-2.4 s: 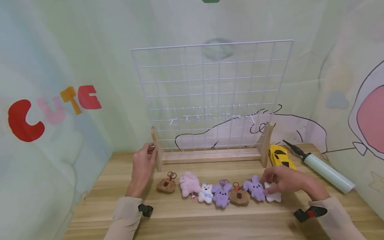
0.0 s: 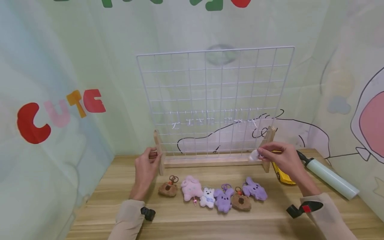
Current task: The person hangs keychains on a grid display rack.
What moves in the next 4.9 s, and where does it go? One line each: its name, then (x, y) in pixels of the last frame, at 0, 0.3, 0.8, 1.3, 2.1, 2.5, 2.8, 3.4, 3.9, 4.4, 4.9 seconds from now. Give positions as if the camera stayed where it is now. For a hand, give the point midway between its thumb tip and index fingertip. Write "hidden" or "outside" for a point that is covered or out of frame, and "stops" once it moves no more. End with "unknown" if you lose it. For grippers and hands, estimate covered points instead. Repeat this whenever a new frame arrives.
white plush keychain: (254, 155) (253, 142) (255, 132) (256, 132) (251, 135) stops
purple plush keychain: (255, 190) (255, 190) (255, 190) (255, 190) (255, 190) (255, 190) (255, 190) (255, 191) (261, 195) (264, 192) (264, 192)
right hand: (250, 149) (252, 139) (254, 129) (256, 127) (250, 128) (248, 133) (245, 149) (238, 179) (242, 185) (245, 180) (243, 173)

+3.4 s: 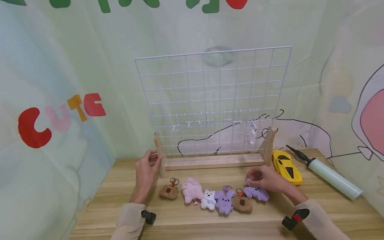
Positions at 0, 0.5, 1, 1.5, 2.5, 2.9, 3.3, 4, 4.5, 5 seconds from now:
purple plush keychain: (256, 193) (262, 196) (265, 194) (265, 193) (272, 197) (264, 192) (247, 167) (250, 149) (241, 141) (239, 140)
right hand: (239, 180) (243, 186) (246, 182) (244, 174) (243, 182) (245, 172) (244, 155) (243, 131) (239, 126) (237, 125)

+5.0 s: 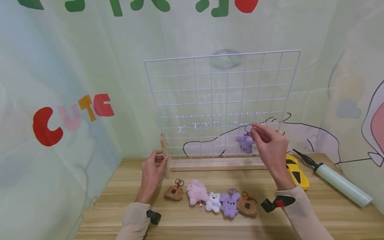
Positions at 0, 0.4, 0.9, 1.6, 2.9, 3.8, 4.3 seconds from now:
brown plush keychain: (247, 207) (247, 207) (247, 207) (247, 207) (247, 207) (248, 202) (243, 179)
right hand: (244, 128) (247, 133) (238, 162) (243, 193) (246, 194) (242, 181) (240, 162)

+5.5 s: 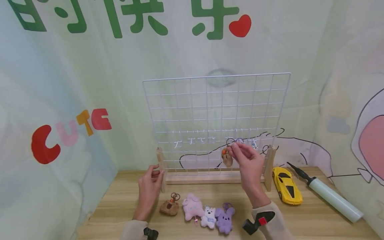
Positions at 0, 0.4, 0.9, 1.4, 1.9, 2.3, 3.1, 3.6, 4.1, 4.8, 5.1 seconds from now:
purple plush keychain: (224, 220) (224, 220) (224, 220) (224, 220) (224, 220) (225, 220) (226, 215) (222, 207) (219, 198) (225, 177) (218, 170)
right hand: (226, 144) (226, 143) (228, 149) (224, 174) (220, 199) (222, 202) (224, 198) (224, 189) (222, 182) (222, 164) (216, 157)

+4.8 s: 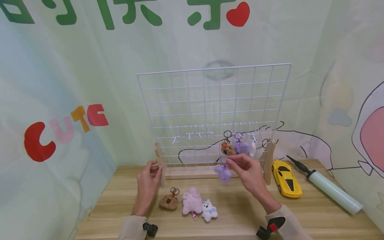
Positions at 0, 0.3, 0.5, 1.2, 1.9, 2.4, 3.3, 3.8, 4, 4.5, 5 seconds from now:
purple plush keychain: (224, 173) (216, 165) (211, 159) (210, 152) (209, 150) stops
white bear keychain with blue scarf: (209, 211) (209, 211) (209, 211) (209, 211) (209, 211) (209, 211) (209, 211) (208, 209) (206, 210) (209, 199) (209, 199)
right hand: (220, 159) (214, 152) (211, 148) (206, 138) (208, 140) (210, 158) (196, 200) (202, 201) (204, 201) (208, 192) (207, 190)

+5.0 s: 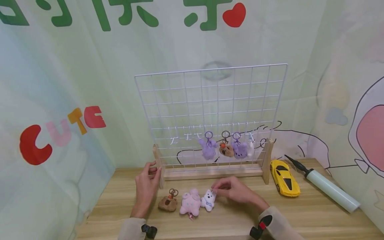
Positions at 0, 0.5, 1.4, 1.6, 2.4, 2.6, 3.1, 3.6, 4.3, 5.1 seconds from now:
white bear keychain with blue scarf: (208, 199) (211, 196) (209, 182) (210, 176) (197, 157) (196, 155) (199, 151) stops
right hand: (206, 191) (205, 184) (202, 169) (200, 160) (193, 142) (192, 141) (193, 141) (200, 150) (190, 195) (189, 214)

